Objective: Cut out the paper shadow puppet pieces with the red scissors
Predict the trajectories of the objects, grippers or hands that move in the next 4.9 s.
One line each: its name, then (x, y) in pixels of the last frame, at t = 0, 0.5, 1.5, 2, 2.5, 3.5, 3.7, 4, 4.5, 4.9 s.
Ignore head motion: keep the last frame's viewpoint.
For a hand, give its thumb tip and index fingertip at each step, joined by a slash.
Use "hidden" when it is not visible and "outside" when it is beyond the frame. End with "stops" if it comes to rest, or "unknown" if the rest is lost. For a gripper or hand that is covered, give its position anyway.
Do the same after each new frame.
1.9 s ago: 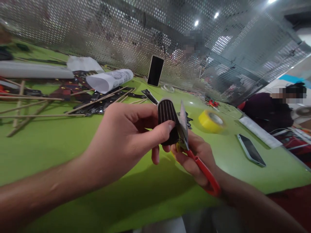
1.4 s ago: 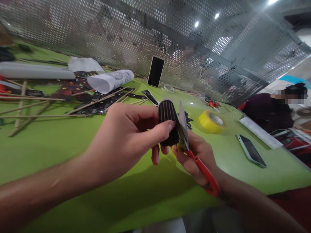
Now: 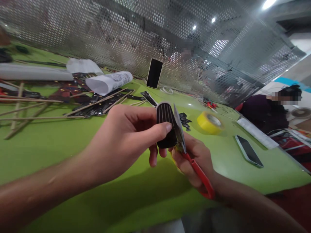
black paper puppet piece with white stripes: (166, 125) (166, 125) (172, 133) (172, 133) (171, 133) (171, 133) (171, 134) (171, 134) (168, 144) (167, 146)
left hand: (179, 141)/(176, 146) (178, 142)/(175, 147) (186, 141)/(170, 147) (187, 143)/(175, 145) (181, 137)/(170, 148) (182, 141)/(170, 147) (184, 142)/(172, 149) (184, 140)/(172, 146) (174, 143)/(165, 151) (172, 144)/(164, 154)
right hand: (171, 153)/(170, 152) (172, 153)/(174, 157) (167, 148)/(173, 152) (168, 145)/(173, 152) (171, 146)/(173, 153) (175, 153)/(174, 154) (176, 153)/(174, 154) (175, 153)/(173, 153) (173, 155)/(175, 154) (172, 153)/(172, 149)

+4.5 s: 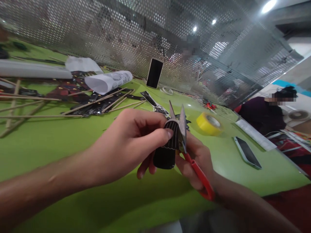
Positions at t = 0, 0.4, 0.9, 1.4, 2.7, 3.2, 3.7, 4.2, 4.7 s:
black paper puppet piece with white stripes: (168, 144) (166, 147) (168, 146) (169, 146) (168, 138) (166, 127) (161, 128) (164, 131) (163, 128)
left hand: (174, 143)/(164, 152) (172, 145)/(164, 155) (169, 144)/(162, 155) (172, 146)/(161, 155) (179, 133)/(162, 144) (177, 128)/(175, 142) (177, 139)/(169, 151) (184, 143)/(170, 155) (178, 136)/(169, 153)
right hand: (172, 155)/(175, 155) (171, 154)/(171, 150) (172, 154)/(172, 153) (173, 156)/(174, 155) (172, 150)/(170, 146) (170, 145)/(170, 143) (168, 148)/(171, 146) (166, 141)/(175, 149) (168, 140)/(174, 149)

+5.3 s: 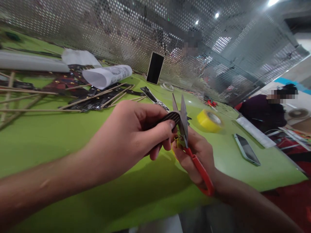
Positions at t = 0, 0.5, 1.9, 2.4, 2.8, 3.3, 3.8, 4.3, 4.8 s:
left hand: (173, 128)/(171, 146) (167, 129)/(165, 147) (167, 129)/(157, 148) (168, 131)/(157, 148) (170, 130)/(153, 148) (170, 129)/(157, 148) (169, 130)/(156, 149) (170, 127)/(158, 144) (170, 127)/(162, 144)
right hand: (168, 137)/(176, 144) (170, 147)/(170, 143) (172, 148)/(174, 147) (174, 150)/(171, 146) (176, 152)/(171, 147) (173, 151)/(172, 148) (172, 150)/(169, 144) (171, 149)/(166, 140) (173, 147)/(169, 139)

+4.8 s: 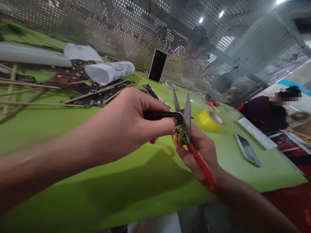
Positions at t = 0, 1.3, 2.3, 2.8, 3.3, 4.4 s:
black paper puppet piece with white stripes: (163, 116) (163, 115) (160, 115) (159, 115) hidden (158, 106)
left hand: (174, 125)/(166, 142) (175, 127)/(161, 139) (176, 127)/(171, 140) (171, 129)/(161, 137) unknown
right hand: (175, 146)/(171, 137) (173, 146)/(169, 138) (176, 148)/(173, 142) (178, 151)/(172, 145) (178, 149)/(172, 143) (178, 150)/(174, 148)

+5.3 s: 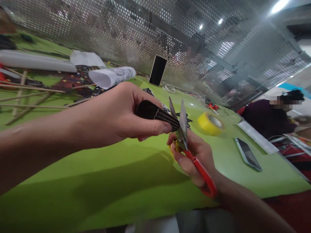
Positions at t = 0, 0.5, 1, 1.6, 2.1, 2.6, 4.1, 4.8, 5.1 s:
scissors with red and yellow handles: (186, 150) (185, 150) (185, 149) (186, 150) (185, 151) (189, 132) (187, 135) (188, 127) (185, 128)
black paper puppet piece with white stripes: (156, 113) (156, 113) (152, 113) (152, 113) (151, 114) (153, 109) (170, 102) (161, 107) (160, 108)
left hand: (170, 128)/(155, 140) (168, 129)/(156, 138) (165, 130)/(152, 133) (164, 130)/(148, 132) (167, 128)/(151, 135) (171, 119)/(162, 130) (170, 107)/(169, 110) (169, 123)/(165, 115) (170, 130)/(161, 111)
right hand: (173, 154)/(169, 149) (174, 155)/(171, 150) (176, 155)/(169, 149) (178, 155)/(171, 151) (179, 155)/(173, 153) (176, 133)/(176, 133) (170, 138)/(172, 130) (172, 126)/(176, 125) (170, 129)/(174, 125)

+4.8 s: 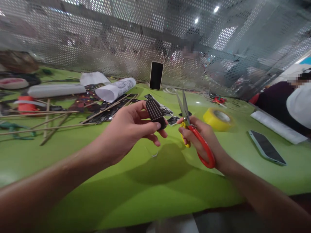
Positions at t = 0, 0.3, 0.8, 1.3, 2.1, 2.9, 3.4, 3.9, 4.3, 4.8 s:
scissors with red and yellow handles: (190, 127) (187, 128) (187, 128) (186, 130) (186, 128) (185, 127) (189, 125) (189, 121) (189, 119) (197, 111)
black paper puppet piece with white stripes: (156, 113) (155, 115) (154, 116) (158, 114) (163, 121) (158, 114) (159, 122) (182, 227) hidden hidden
left hand: (167, 126)/(162, 120) (169, 133)/(159, 117) (169, 140)/(162, 121) (168, 126)/(163, 121) (169, 135)/(168, 132) (162, 118)/(152, 140) (158, 122)/(165, 126) (173, 188)/(190, 188) outside outside
right hand: (174, 128)/(178, 126) (172, 131)/(177, 127) (171, 131)/(178, 126) (171, 132)/(176, 127) (172, 129)/(176, 126) (171, 129)/(175, 124) (174, 126)/(177, 124) (176, 121)/(179, 122) (177, 118)/(180, 121) (188, 110)/(188, 114)

